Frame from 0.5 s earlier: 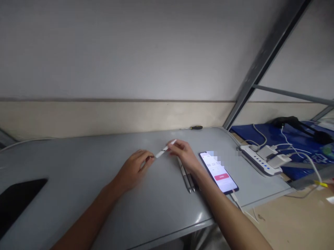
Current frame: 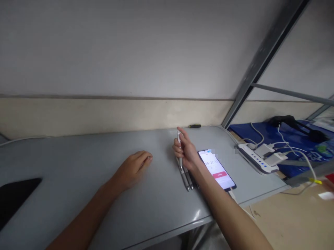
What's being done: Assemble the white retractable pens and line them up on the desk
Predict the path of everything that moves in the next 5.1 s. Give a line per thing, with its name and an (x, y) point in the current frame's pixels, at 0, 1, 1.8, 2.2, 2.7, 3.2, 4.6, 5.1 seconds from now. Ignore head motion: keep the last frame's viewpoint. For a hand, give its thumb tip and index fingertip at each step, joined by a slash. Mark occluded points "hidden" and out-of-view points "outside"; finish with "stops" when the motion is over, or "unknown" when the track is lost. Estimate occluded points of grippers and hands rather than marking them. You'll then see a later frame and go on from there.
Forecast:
white retractable pen: (180, 149) (180, 151) (182, 148) (192, 149) (191, 154) hidden hidden hidden
bunch of white and grey pens: (185, 176) (185, 176) (185, 176) (185, 176) (185, 176) (180, 169) (148, 150) (144, 153)
left hand: (152, 158)/(153, 162) (151, 159)/(152, 163) (151, 159)/(152, 162) (153, 161)/(155, 163) (153, 161)/(154, 164) (153, 160)/(154, 164) (160, 168)/(162, 154) (161, 166)/(161, 149)
right hand: (179, 134)/(178, 131) (178, 134)/(178, 132) (181, 132)/(180, 131) (190, 140)/(187, 140) (190, 152)/(188, 151) (178, 164)/(185, 155) (149, 139)/(152, 138) (138, 159)/(144, 146)

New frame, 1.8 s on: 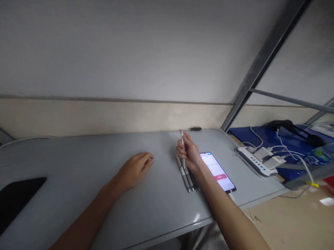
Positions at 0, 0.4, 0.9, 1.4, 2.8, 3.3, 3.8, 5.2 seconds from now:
white retractable pen: (184, 150) (193, 151) (191, 156) hidden hidden hidden hidden hidden
bunch of white and grey pens: (186, 176) (186, 176) (186, 176) (183, 169) (156, 149) (151, 152) (155, 151) (152, 164)
left hand: (153, 160)/(154, 163) (155, 162)/(156, 164) (155, 162)/(156, 165) (155, 161)/(156, 165) (162, 169)/(164, 155) (163, 167)/(162, 150) (155, 165)/(159, 155) (159, 169)/(158, 170)
right hand: (182, 134)/(181, 133) (192, 142)/(188, 142) (191, 153)/(189, 153) (179, 165)/(186, 157) (152, 141)/(154, 139) (141, 160)/(146, 147) (136, 162)/(145, 148) (147, 154)/(153, 159)

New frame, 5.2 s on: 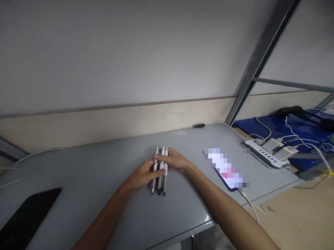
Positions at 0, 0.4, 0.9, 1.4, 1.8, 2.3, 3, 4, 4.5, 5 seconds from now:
bunch of white and grey pens: (160, 171) (159, 174) (158, 175) (157, 177) (155, 177) (155, 179) (149, 182) (148, 192) stops
white retractable pen: hidden hidden hidden hidden hidden (163, 178) (168, 168) (173, 157) (172, 157) (165, 159)
left hand: (166, 170)/(165, 171) (168, 172)/(169, 166) (164, 171)/(160, 178) (161, 171)/(159, 170) (154, 167)/(153, 162) (157, 165)/(156, 158) (157, 171)/(160, 164) (153, 171)/(158, 165) (155, 169)/(160, 160) (162, 164)/(162, 163)
right hand: (154, 157)/(160, 161) (155, 158)/(159, 162) (155, 160)/(159, 163) (154, 163)/(155, 165) (156, 163)/(156, 160) (161, 159)/(160, 152) (174, 154)/(171, 150) (182, 147)/(182, 145) (183, 146)/(183, 145) (177, 148)/(180, 153)

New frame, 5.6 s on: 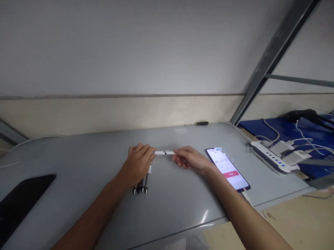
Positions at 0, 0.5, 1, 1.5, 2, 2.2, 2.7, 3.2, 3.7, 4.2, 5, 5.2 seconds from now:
white retractable pen: (160, 153) (159, 152) (162, 152) (162, 153) (161, 154) (162, 153) (162, 153) (163, 154) (180, 145) (166, 149) (166, 149) (165, 152)
left hand: (155, 155)/(156, 156) (150, 154)/(150, 161) (156, 156)/(158, 155) (154, 155)/(155, 158) (154, 154)/(156, 159) (156, 156)/(156, 159) (156, 156)/(158, 159) (156, 157)/(160, 158) (152, 154)/(158, 151) (152, 155)/(158, 152) (152, 155)/(159, 153) (154, 156)/(160, 154)
right hand: (173, 150)/(174, 161) (172, 152)/(170, 156) (173, 149)/(174, 156) (172, 153)/(173, 154) (172, 153)/(172, 157) (172, 154)/(171, 153) (173, 154)/(171, 156) (173, 157)/(173, 156) (177, 147)/(180, 145) (179, 150)/(176, 149) (179, 150)/(174, 148) (177, 152)/(172, 150)

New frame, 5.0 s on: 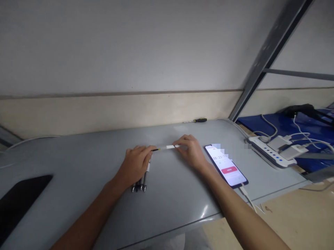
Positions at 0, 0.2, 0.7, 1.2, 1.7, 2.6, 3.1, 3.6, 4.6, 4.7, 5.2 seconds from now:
white retractable pen: (164, 147) (163, 149) (160, 154) (159, 151) (159, 149) (161, 150) (159, 150) (182, 147) (186, 147) stops
left hand: (150, 153)/(157, 151) (152, 154)/(158, 152) (155, 156)/(156, 159) (154, 154)/(155, 156) (152, 153)/(155, 154) (153, 153)/(155, 155) (150, 152)/(150, 159) (157, 157)/(159, 157) (150, 155)/(151, 156) stops
right hand: (177, 147)/(172, 146) (175, 149)/(170, 147) (167, 155)/(164, 154) (170, 149)/(171, 152) (170, 149)/(172, 152) (169, 149)/(172, 154) (167, 153)/(166, 152) (180, 136)/(178, 140) (184, 133)/(183, 128) (184, 133)/(183, 128) (184, 134)/(184, 131)

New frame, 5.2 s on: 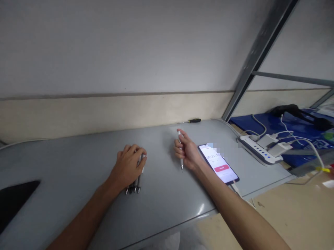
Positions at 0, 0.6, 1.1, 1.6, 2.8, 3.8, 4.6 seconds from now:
white retractable pen: (181, 150) (175, 153) (186, 152) (193, 164) hidden hidden hidden
white retractable pen: (141, 174) (141, 174) (143, 175) (147, 174) (153, 153) stops
left hand: (145, 156)/(146, 157) (146, 159)/(148, 160) (150, 164)/(151, 165) (152, 165)/(152, 164) (143, 155)/(146, 161) (150, 155)/(151, 158) (152, 157)/(153, 159)
right hand: (178, 135)/(179, 132) (174, 150)/(174, 151) (188, 156)/(185, 156) (164, 164)/(157, 150) (163, 153)/(161, 155) (167, 151)/(167, 154) (171, 153)/(168, 154)

